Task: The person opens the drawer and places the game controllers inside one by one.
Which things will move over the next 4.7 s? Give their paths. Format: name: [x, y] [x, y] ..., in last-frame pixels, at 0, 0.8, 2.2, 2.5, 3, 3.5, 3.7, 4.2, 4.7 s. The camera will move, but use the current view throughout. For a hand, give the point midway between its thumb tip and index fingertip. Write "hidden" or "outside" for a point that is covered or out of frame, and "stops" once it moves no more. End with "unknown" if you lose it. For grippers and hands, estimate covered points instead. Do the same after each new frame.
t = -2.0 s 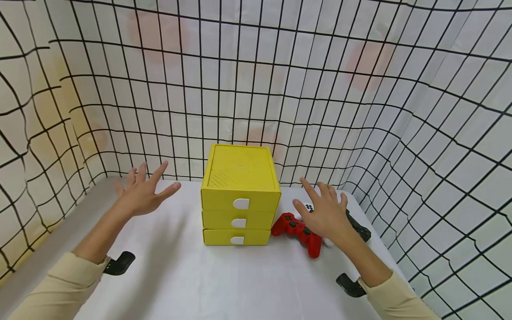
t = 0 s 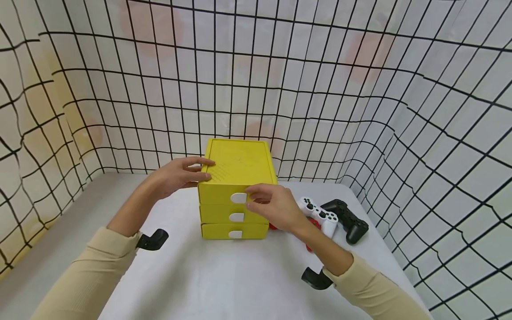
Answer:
yellow drawer with white tab: [237, 195] [237, 195] [237, 222] stops
right hand: [249, 199] [249, 196] [252, 234] [253, 239] [254, 236] [275, 203] [285, 195] [302, 194] [311, 203]

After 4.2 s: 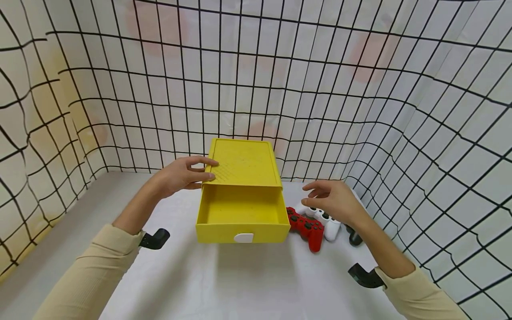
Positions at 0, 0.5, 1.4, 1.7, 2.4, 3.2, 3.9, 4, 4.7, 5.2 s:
red game controller: [305, 225] [305, 225] [305, 225] [305, 225] [303, 224] [302, 221] [312, 200] [313, 196] [314, 172] [291, 171]
right hand: [306, 195] [314, 204] [315, 224] [311, 224] [308, 226] [310, 225] [322, 204] [324, 199] [327, 175] [306, 174]

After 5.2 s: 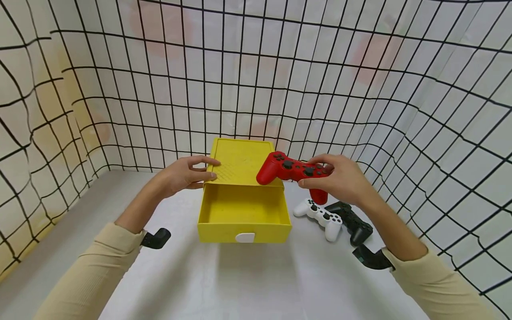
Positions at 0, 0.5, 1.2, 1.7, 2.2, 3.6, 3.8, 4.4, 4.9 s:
red game controller: [294, 171] [269, 181] [249, 195] [246, 199] [245, 203] [244, 209] stops
right hand: [307, 174] [283, 184] [263, 196] [260, 199] [258, 200] [259, 208] [265, 201] [280, 207] [279, 205]

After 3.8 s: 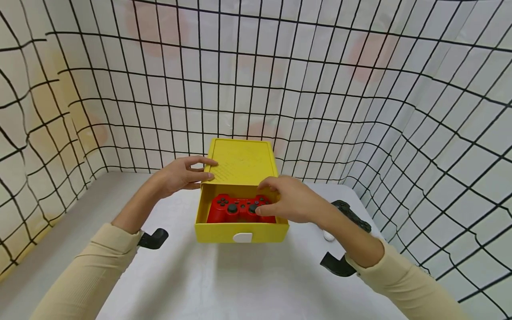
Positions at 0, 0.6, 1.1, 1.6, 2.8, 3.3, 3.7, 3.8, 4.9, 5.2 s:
yellow drawer with white tab: [242, 226] [242, 226] [241, 226] [241, 225] [241, 200] [241, 195] stops
right hand: [262, 201] [277, 206] [277, 205] [277, 204] [275, 190] [274, 188] [274, 187] [274, 187] [255, 212] [251, 215]

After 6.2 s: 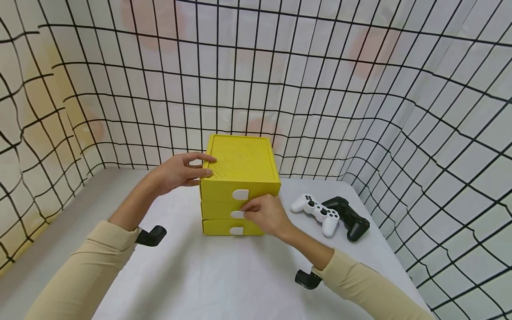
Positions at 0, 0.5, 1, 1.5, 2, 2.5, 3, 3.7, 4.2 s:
yellow drawer with white tab: [237, 212] [238, 222] [238, 236] stops
right hand: [247, 213] [248, 226] [251, 245] [250, 251] [263, 229] [292, 202] [315, 197] [330, 207] [328, 210]

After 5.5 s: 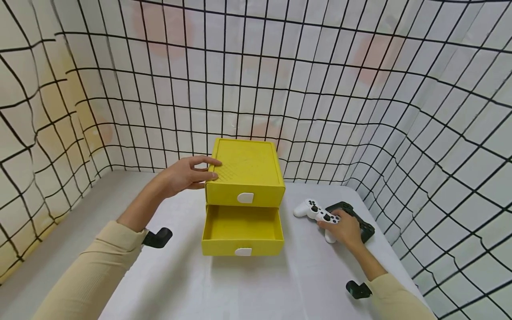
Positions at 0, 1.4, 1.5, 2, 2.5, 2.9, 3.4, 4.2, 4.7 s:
white game controller: [319, 213] [326, 211] [324, 211] [301, 218] [271, 218] [261, 219] [250, 218] [247, 221] [246, 222]
right hand: [328, 218] [331, 211] [329, 212] [307, 216] [282, 217] [271, 220] [260, 218] [256, 219] [255, 222]

